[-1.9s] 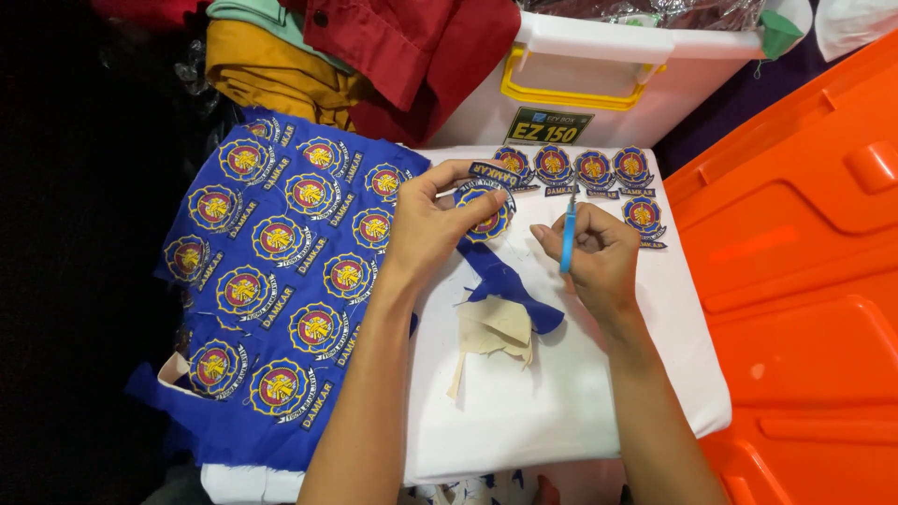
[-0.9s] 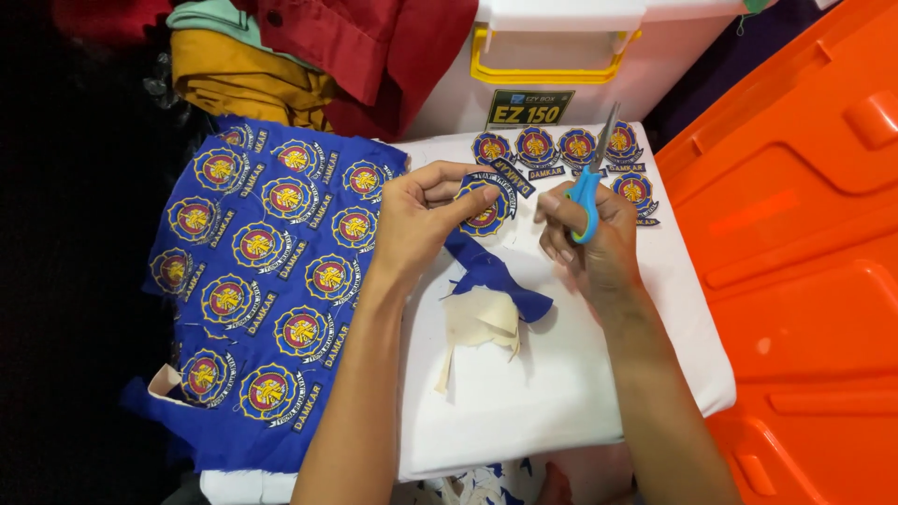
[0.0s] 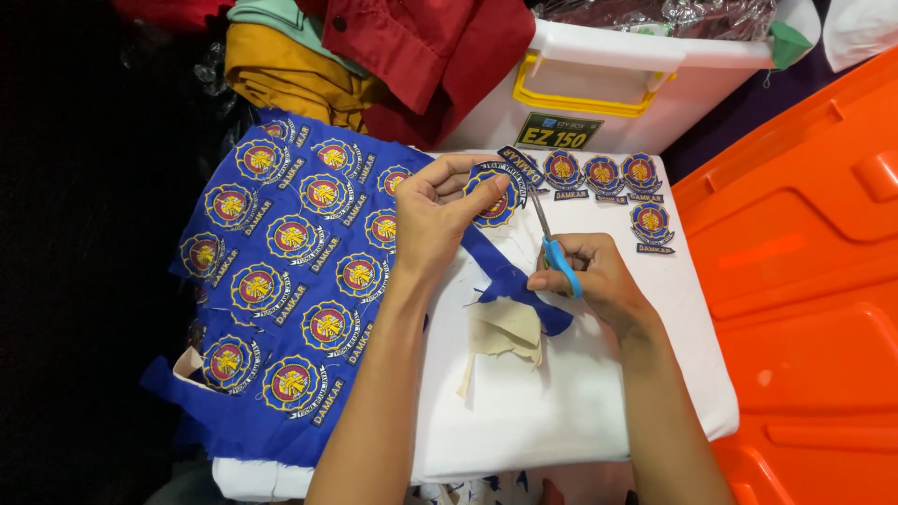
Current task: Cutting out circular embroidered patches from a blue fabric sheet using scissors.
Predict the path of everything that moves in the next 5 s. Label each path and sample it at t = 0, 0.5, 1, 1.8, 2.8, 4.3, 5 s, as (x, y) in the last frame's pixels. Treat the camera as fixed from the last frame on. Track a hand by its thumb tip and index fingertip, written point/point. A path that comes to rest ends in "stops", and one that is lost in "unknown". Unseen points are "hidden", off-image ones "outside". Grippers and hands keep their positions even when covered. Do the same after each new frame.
blue-handled scissors: (550, 245) (560, 240) (586, 221) (593, 224) (549, 233) stops
round embroidered DAMKAR patch: (500, 189) (487, 182) (503, 199) (531, 229) (502, 224) stops
left hand: (508, 179)/(494, 156) (506, 178)/(499, 159) (523, 199)/(505, 168) (538, 208)/(531, 193) (513, 199)/(505, 190) stops
right hand: (524, 279)/(546, 283) (530, 269)/(554, 276) (541, 242)/(546, 239) (557, 222)/(576, 232) (571, 253)/(582, 254) stops

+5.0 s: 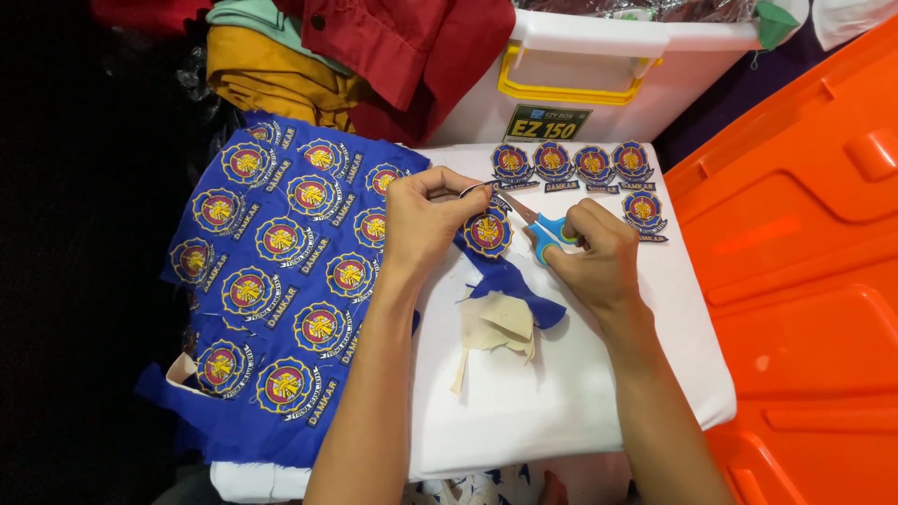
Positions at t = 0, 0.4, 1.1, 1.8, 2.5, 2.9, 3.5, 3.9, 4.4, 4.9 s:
blue-handled scissors: (537, 224) (535, 224) (535, 224) (540, 222) (535, 225) (535, 223) (537, 225) (541, 230) (549, 235) (570, 228)
round embroidered DAMKAR patch: (487, 224) (486, 224) (485, 224) (480, 225) (493, 217) (496, 216) (501, 225) (502, 230) (514, 237) (507, 209)
left hand: (494, 197)/(484, 186) (495, 196)/(484, 185) (494, 197)/(483, 186) (490, 196)/(478, 189) (495, 194)/(488, 181) (499, 192)/(494, 178) (523, 204)/(516, 192) (516, 204)/(511, 194) (529, 208)/(524, 202) (501, 204)/(502, 156)
right hand: (562, 244)/(572, 247) (559, 243)/(570, 246) (560, 244)/(571, 247) (562, 243)/(574, 247) (559, 246)/(566, 245) (555, 245)/(567, 244) (560, 247)/(567, 237) (550, 252)/(572, 241) (565, 263)/(587, 247) (550, 262)/(582, 250)

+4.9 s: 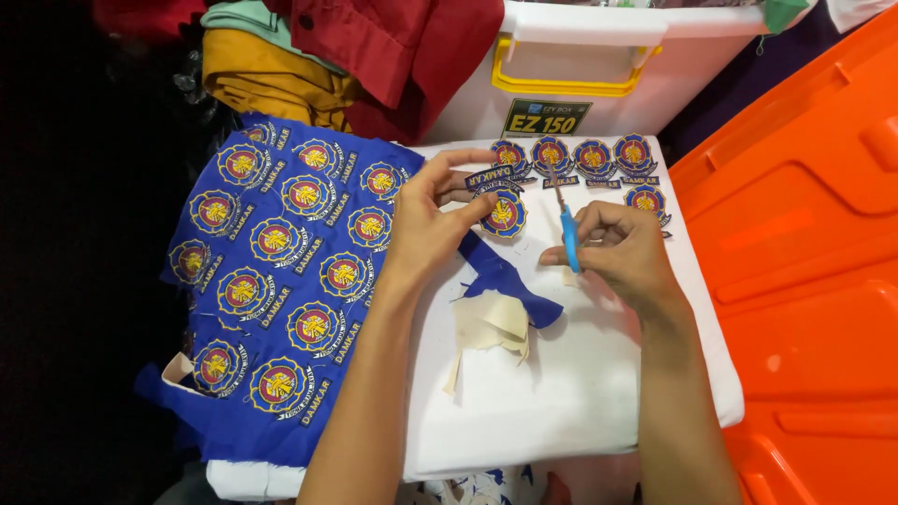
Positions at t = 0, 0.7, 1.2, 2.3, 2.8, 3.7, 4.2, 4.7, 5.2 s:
blue-handled scissors: (567, 224) (540, 236) (538, 239) (539, 240) (535, 236) (533, 231) (597, 186) (587, 189) (572, 200)
round embroidered DAMKAR patch: (500, 206) (488, 211) (479, 210) (477, 214) (480, 218) (485, 209) (508, 225) (531, 216) (533, 218)
left hand: (494, 202)/(493, 152) (504, 183)/(501, 168) (495, 188)/(493, 181) (501, 187)/(496, 175) (498, 186)/(494, 178) (495, 181)/(494, 168) (520, 199)/(518, 175) (540, 209)/(538, 194) (542, 210)/(537, 207)
right hand: (546, 260)/(579, 248) (553, 271)/(540, 289) (558, 271)/(539, 292) (567, 270)/(539, 299) (564, 272)/(532, 295) (543, 266)/(539, 286) (555, 212)/(584, 230) (547, 212)/(587, 235) (550, 221)/(578, 241)

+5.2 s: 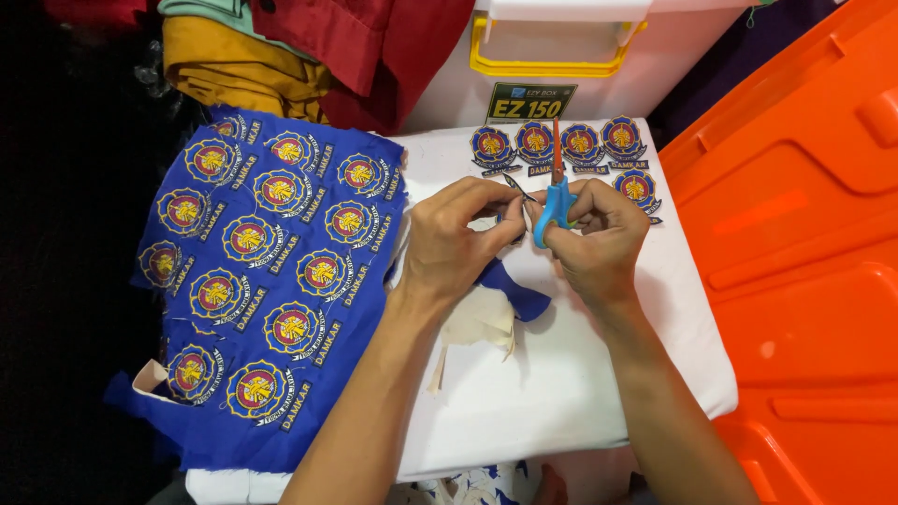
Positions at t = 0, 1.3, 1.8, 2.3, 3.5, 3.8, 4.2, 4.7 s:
blue-handled scissors: (557, 188) (536, 231) (531, 226) (529, 226) (597, 175) (567, 192) (529, 233) (535, 227)
round embroidered DAMKAR patch: (516, 209) (503, 191) (497, 190) (490, 193) (535, 223) (503, 199) (489, 207) (489, 198)
left hand: (525, 200)/(520, 197) (486, 181)/(485, 171) (488, 179)/(486, 174) (490, 182)/(487, 184) (505, 218)/(507, 186) (495, 185)/(494, 173) (489, 177)/(486, 164) (488, 175)/(487, 161)
right hand: (535, 211)/(565, 231) (533, 273)/(556, 285) (525, 268)/(543, 282) (521, 268)/(546, 282) (554, 195)/(596, 213) (533, 230)/(562, 241) (519, 277)/(536, 285) (549, 263)/(539, 285)

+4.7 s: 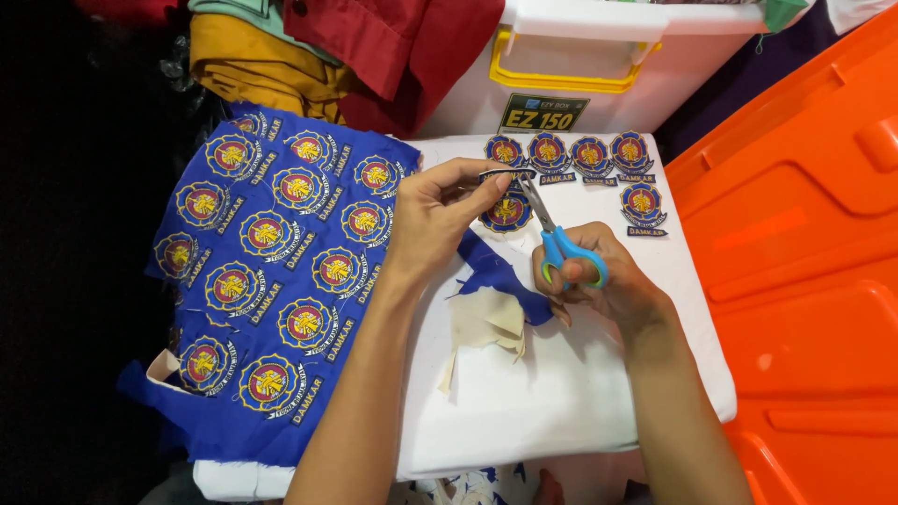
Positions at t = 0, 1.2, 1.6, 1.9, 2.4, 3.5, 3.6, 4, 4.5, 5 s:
blue-handled scissors: (551, 233) (555, 232) (543, 233) (537, 231) (539, 231) (585, 193) (582, 192) (587, 192) (573, 196) (576, 193)
round embroidered DAMKAR patch: (507, 203) (509, 203) (501, 210) (499, 207) (495, 205) (516, 227) (523, 237) (529, 226) (538, 228) (540, 235)
left hand: (508, 181)/(506, 168) (508, 183)/(509, 167) (500, 180)/(503, 167) (499, 172)/(502, 168) (502, 175)/(499, 167) (526, 202)/(525, 188) (535, 209)/(535, 193) (537, 210)/(540, 199) (537, 211)/(537, 205) (537, 217)/(531, 212)
right hand: (566, 268)/(552, 289) (589, 256)/(559, 294) (561, 266)/(544, 290) (547, 266)/(534, 285) (546, 265)/(546, 285) (542, 223)/(578, 239) (543, 218)/(584, 235) (547, 216)/(587, 234) (542, 218)/(578, 236) (544, 216)/(578, 233)

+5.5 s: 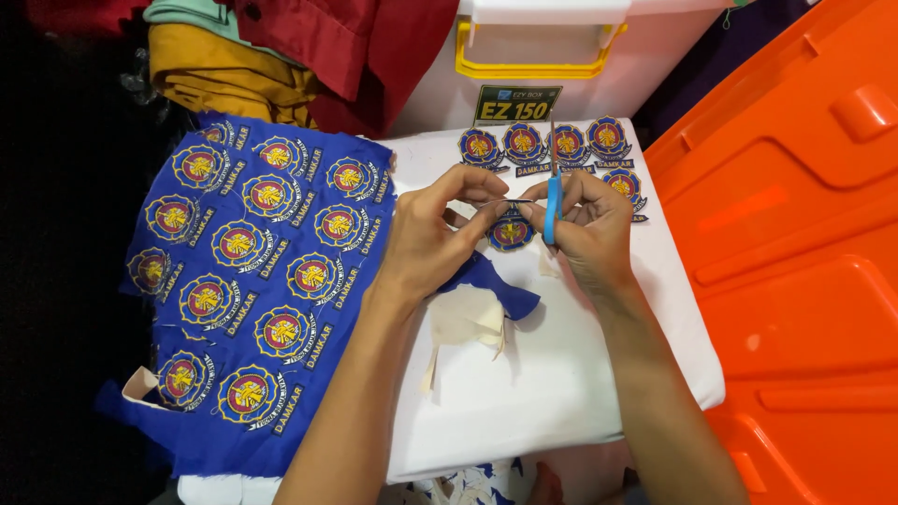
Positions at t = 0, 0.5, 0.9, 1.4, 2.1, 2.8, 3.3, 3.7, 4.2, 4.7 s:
blue-handled scissors: (553, 182) (557, 182) (551, 184) (558, 180) (564, 173) (512, 224) stops
round embroidered DAMKAR patch: (509, 224) (518, 226) (517, 230) (516, 232) (505, 214) (476, 193) (480, 195) (467, 194) stops
left hand: (500, 205)/(504, 187) (511, 211)/(509, 205) (512, 211)/(506, 208) (509, 204)/(502, 204) (500, 199)/(496, 186) (474, 168)/(472, 151) (472, 170)/(477, 153) (461, 170)/(470, 156) stops
right hand: (519, 207)/(557, 222) (522, 206)/(562, 221) (519, 208)/(556, 224) (522, 206)/(558, 222) (524, 197)/(565, 212) (515, 262)/(510, 277) (538, 252)/(516, 282) (523, 253)/(511, 282) (534, 252)/(511, 282) (539, 250)/(510, 286)

